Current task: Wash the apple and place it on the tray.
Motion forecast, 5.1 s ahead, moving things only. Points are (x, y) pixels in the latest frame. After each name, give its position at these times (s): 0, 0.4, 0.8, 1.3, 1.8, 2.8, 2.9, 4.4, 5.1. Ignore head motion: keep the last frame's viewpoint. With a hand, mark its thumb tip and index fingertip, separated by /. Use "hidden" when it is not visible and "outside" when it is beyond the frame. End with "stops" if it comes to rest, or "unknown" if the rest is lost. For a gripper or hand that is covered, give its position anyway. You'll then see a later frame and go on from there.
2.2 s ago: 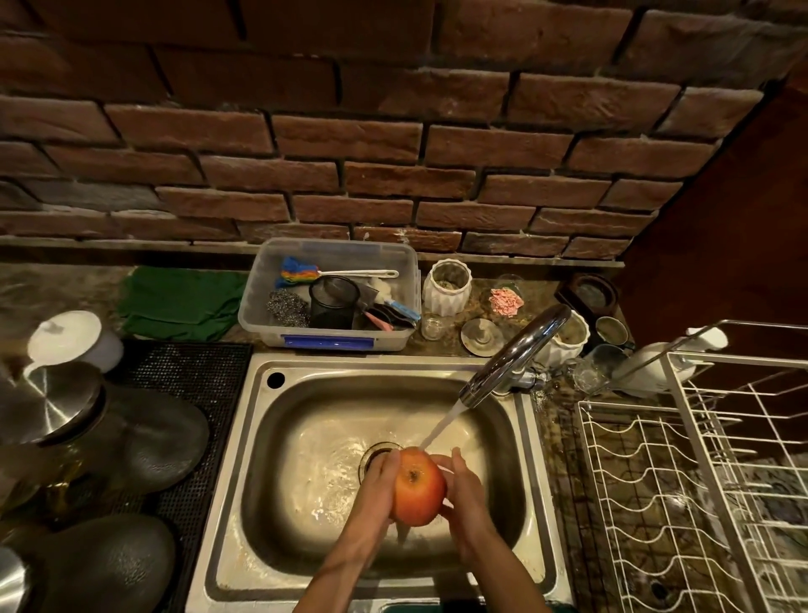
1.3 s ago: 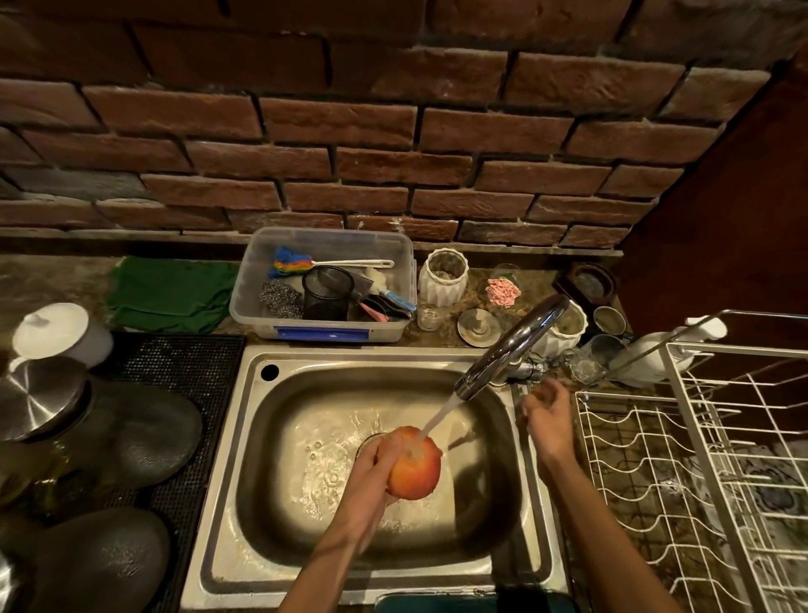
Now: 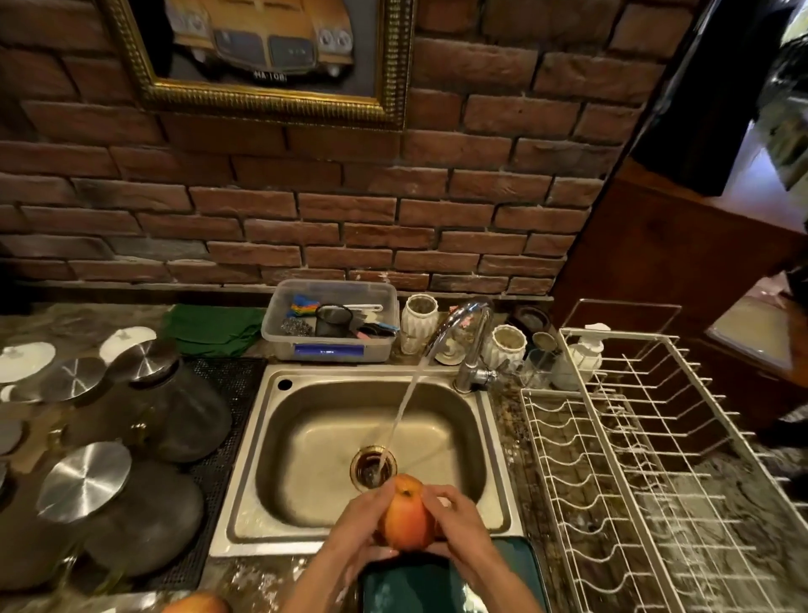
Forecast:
red apple: (408, 513) (414, 588) (407, 591) (410, 589) (410, 589) (410, 589) (410, 589) hidden hidden
orange-red apple: (196, 604) (196, 604) (196, 604) (196, 604) outside (373, 477) (384, 465) (400, 460) (402, 449)
left hand: (402, 480)/(406, 492) (409, 585)/(410, 573) (397, 587)/(395, 575) (250, 578)/(256, 591) outside (357, 464)/(345, 447) (371, 445)/(361, 426) (392, 406)/(396, 399) (389, 399)/(394, 408)
right hand: (417, 493)/(417, 496) (429, 598)/(432, 576) (420, 602)/(426, 577) (339, 544)/(342, 526) outside/(194, 606) (367, 465)/(374, 461) (379, 448)/(387, 445) (402, 405)/(402, 411) (401, 415)/(417, 401)

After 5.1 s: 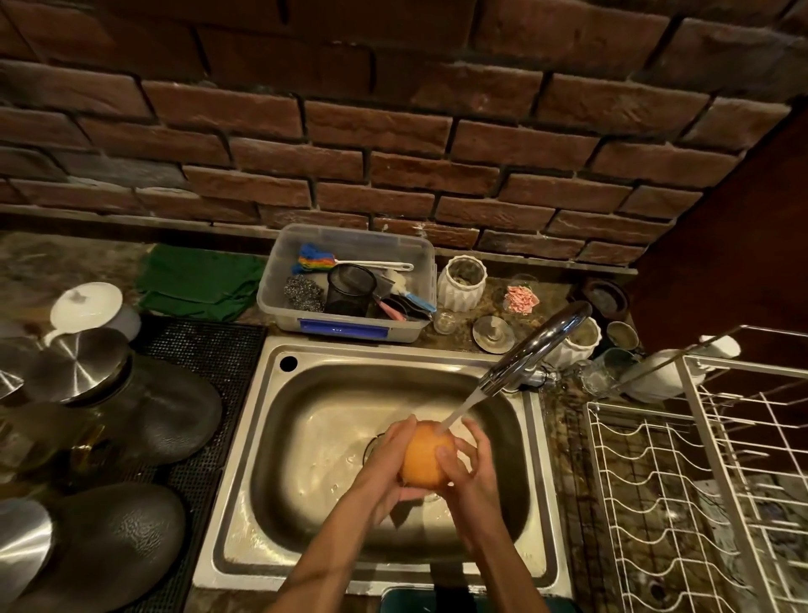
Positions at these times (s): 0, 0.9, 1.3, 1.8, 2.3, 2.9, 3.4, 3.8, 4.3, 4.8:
left hand: (419, 421)/(423, 425) (420, 429)/(426, 426) (416, 417)/(423, 427) (422, 433)/(419, 412) (424, 423)/(428, 433) (423, 427)/(421, 409) (420, 418)/(434, 430) (436, 423)/(436, 423) (421, 428)/(430, 431) (418, 419)/(427, 421)
right hand: (435, 451)/(455, 422) (438, 426)/(431, 432) (436, 422)/(432, 418) (435, 431)/(415, 438) (434, 452)/(442, 433) (434, 426)/(416, 435) (421, 457)/(428, 426) (443, 430)/(425, 435) (431, 435)/(419, 439) (437, 428)/(427, 431)

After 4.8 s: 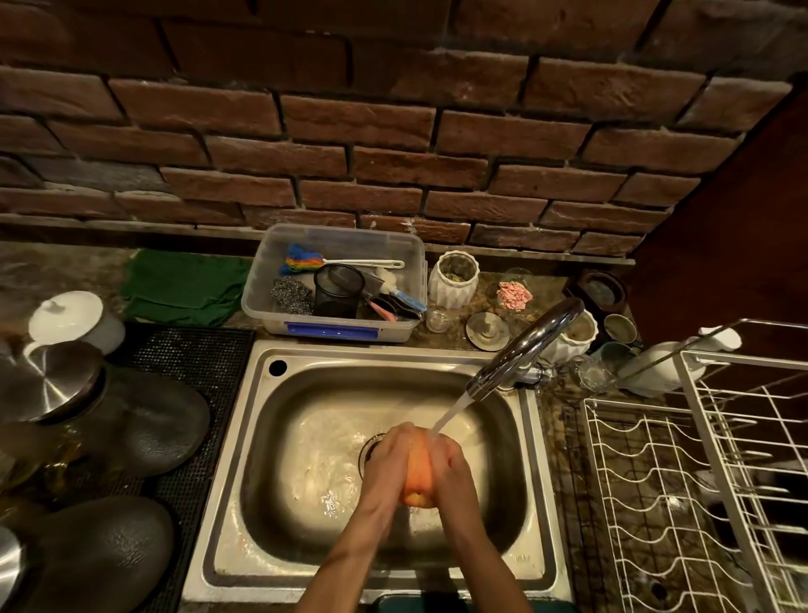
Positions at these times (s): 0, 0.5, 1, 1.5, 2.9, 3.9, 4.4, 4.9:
orange-red apple: (419, 469) (419, 470) (422, 471) (414, 457) (412, 475) (419, 527) (434, 540) outside
chrome faucet handle: (540, 374) (540, 374) (540, 374) (540, 374) (559, 378) (540, 379) stops
left hand: (409, 423)/(419, 424) (410, 434)/(419, 435) (421, 434)/(433, 432) (407, 428)/(404, 422) (412, 450)/(395, 440) (419, 488)/(417, 503) (430, 498)/(430, 505) outside/(513, 579)
right hand: (428, 432)/(419, 434) (424, 432)/(418, 436) (433, 436)/(423, 434) (435, 431)/(421, 424) (535, 395)/(574, 360) (430, 490)/(423, 506) (448, 505)/(433, 507) outside/(528, 585)

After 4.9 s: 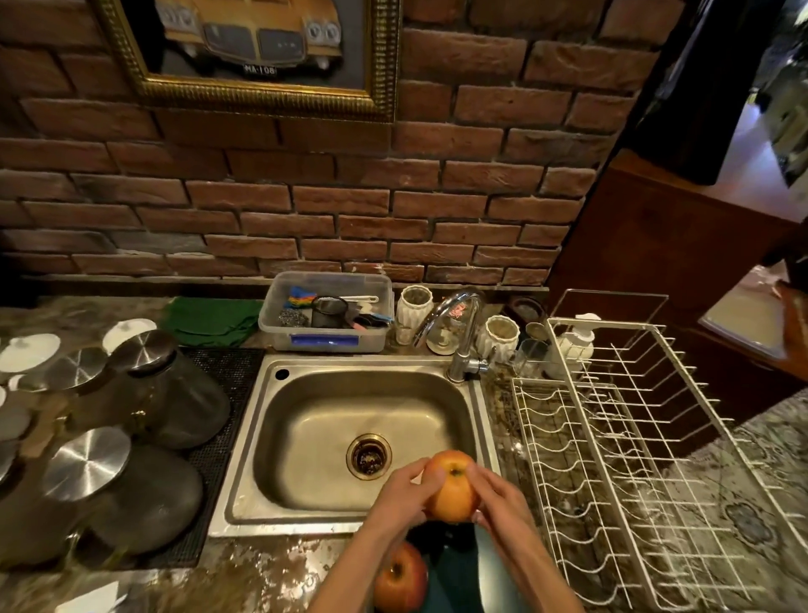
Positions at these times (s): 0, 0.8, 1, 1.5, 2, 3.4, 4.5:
red apple: (400, 579) (400, 579) (400, 579) (400, 579) (394, 571) (358, 431) (602, 387)
orange-red apple: (451, 487) (485, 576) (485, 575) (488, 575) (488, 574) (478, 443) (756, 397)
dark green tray: (454, 571) (454, 571) (454, 571) (454, 571) (433, 584) (410, 451) (622, 412)
left hand: (448, 467)/(446, 460) (476, 584)/(457, 553) (477, 580)/(458, 554) (395, 551)/(379, 537) (409, 587)/(374, 587) (369, 426)/(326, 441) (665, 374)/(565, 380)
right hand: (463, 471)/(457, 467) (498, 583)/(496, 559) (498, 576)/(494, 561) (509, 540)/(522, 515) (495, 571)/(512, 539) (500, 430)/(513, 413) (795, 378)/(741, 379)

